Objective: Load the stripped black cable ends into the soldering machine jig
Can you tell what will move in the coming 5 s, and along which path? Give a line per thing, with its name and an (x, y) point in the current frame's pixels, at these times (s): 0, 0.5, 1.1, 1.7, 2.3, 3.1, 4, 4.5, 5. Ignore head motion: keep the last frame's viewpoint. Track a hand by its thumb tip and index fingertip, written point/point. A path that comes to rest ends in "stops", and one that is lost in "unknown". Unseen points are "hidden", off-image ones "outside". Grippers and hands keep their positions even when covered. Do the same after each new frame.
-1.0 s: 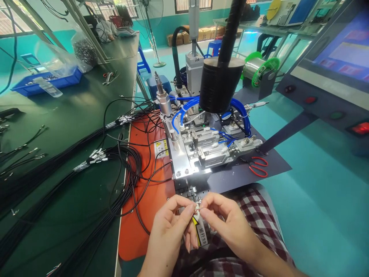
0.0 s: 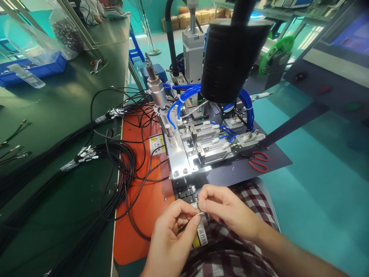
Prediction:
black cable with stripped end: (199, 214) (195, 208) (195, 214) (200, 225) (199, 219) (197, 217) (192, 212) stops
left hand: (202, 216)/(200, 220) (198, 207)/(194, 213) (195, 212)/(194, 218) (203, 223)/(197, 229) (203, 220)/(199, 221) (201, 215)/(195, 222) (192, 209)/(188, 216) (193, 207)/(189, 214) (193, 207)/(189, 212)
right hand: (197, 202)/(205, 212) (198, 204)/(204, 212) (197, 208)/(201, 217) (199, 215)/(203, 226) (201, 208)/(207, 218) (202, 208)/(206, 220) (195, 208)/(198, 216) (197, 208)/(198, 215) (199, 207)/(200, 216)

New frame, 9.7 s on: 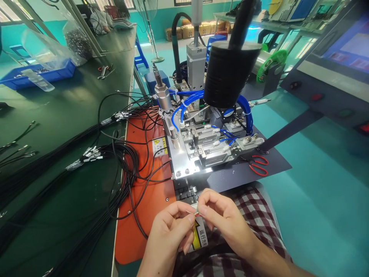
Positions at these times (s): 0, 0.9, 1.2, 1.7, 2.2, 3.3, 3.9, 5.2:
left hand: (197, 212)/(197, 215) (199, 213)/(198, 219) (199, 212)/(195, 218) (197, 209)/(194, 217) (196, 211)/(194, 220) (195, 216)/(194, 223) (203, 217)/(197, 225) (198, 212)/(196, 217)
right hand: (197, 206)/(203, 216) (201, 211)/(203, 217) (198, 208)/(204, 218) (200, 217)/(203, 224) (201, 217)/(202, 220) (197, 225)/(200, 231) (203, 218)/(206, 225) (199, 207)/(204, 218)

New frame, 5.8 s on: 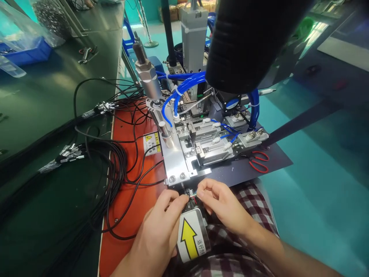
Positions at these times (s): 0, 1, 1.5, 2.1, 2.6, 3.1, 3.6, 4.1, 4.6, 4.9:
left hand: (179, 210)/(192, 200) (173, 212)/(191, 193) (172, 210)/(191, 194) (175, 211)/(190, 194) (175, 213)/(190, 195) (174, 215)/(191, 195) (171, 212)/(191, 193) stops
right hand: (195, 189)/(201, 199) (194, 187)/(200, 196) (198, 188)/(199, 197) (199, 189)/(199, 196) (199, 188)/(199, 194) (199, 187)/(198, 193) (192, 188)/(192, 195) (192, 186)/(193, 192) (194, 189)/(195, 194) (193, 186)/(196, 195)

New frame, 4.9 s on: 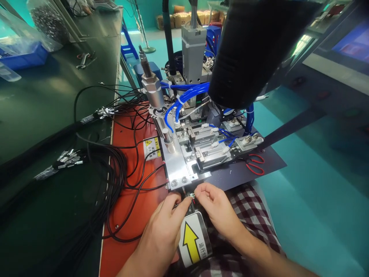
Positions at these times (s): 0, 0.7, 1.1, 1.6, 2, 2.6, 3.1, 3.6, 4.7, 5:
left hand: (173, 216)/(190, 199) (175, 213)/(190, 199) (177, 212)/(190, 198) (175, 212)/(190, 198) (163, 220)/(184, 199) (164, 223)/(185, 201) (165, 220)/(185, 201) (162, 222)/(184, 200) (166, 221)/(185, 201) (166, 220)/(185, 200)
right hand: (194, 190)/(196, 199) (194, 205)/(198, 209) (200, 199)/(198, 208) (198, 191)/(198, 199) (193, 186)/(196, 198) (196, 192)/(199, 200) (199, 184)/(199, 197) (196, 192)/(199, 197) (200, 196)/(199, 197) (195, 188)/(197, 195)

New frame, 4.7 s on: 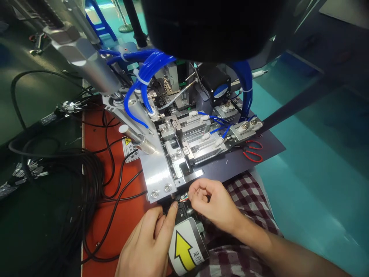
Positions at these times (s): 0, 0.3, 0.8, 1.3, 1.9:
black cable with stripped end: (181, 200) (180, 199) (182, 201) (180, 201) (156, 217)
left hand: (154, 233)/(175, 206) (154, 232)/(175, 206) (158, 231)/(178, 204) (166, 221)/(179, 203) (137, 259)/(141, 225)
right hand: (192, 199)/(191, 201) (185, 192)/(189, 198) (183, 191)/(188, 202) (182, 193)/(188, 204) (181, 198)/(188, 205)

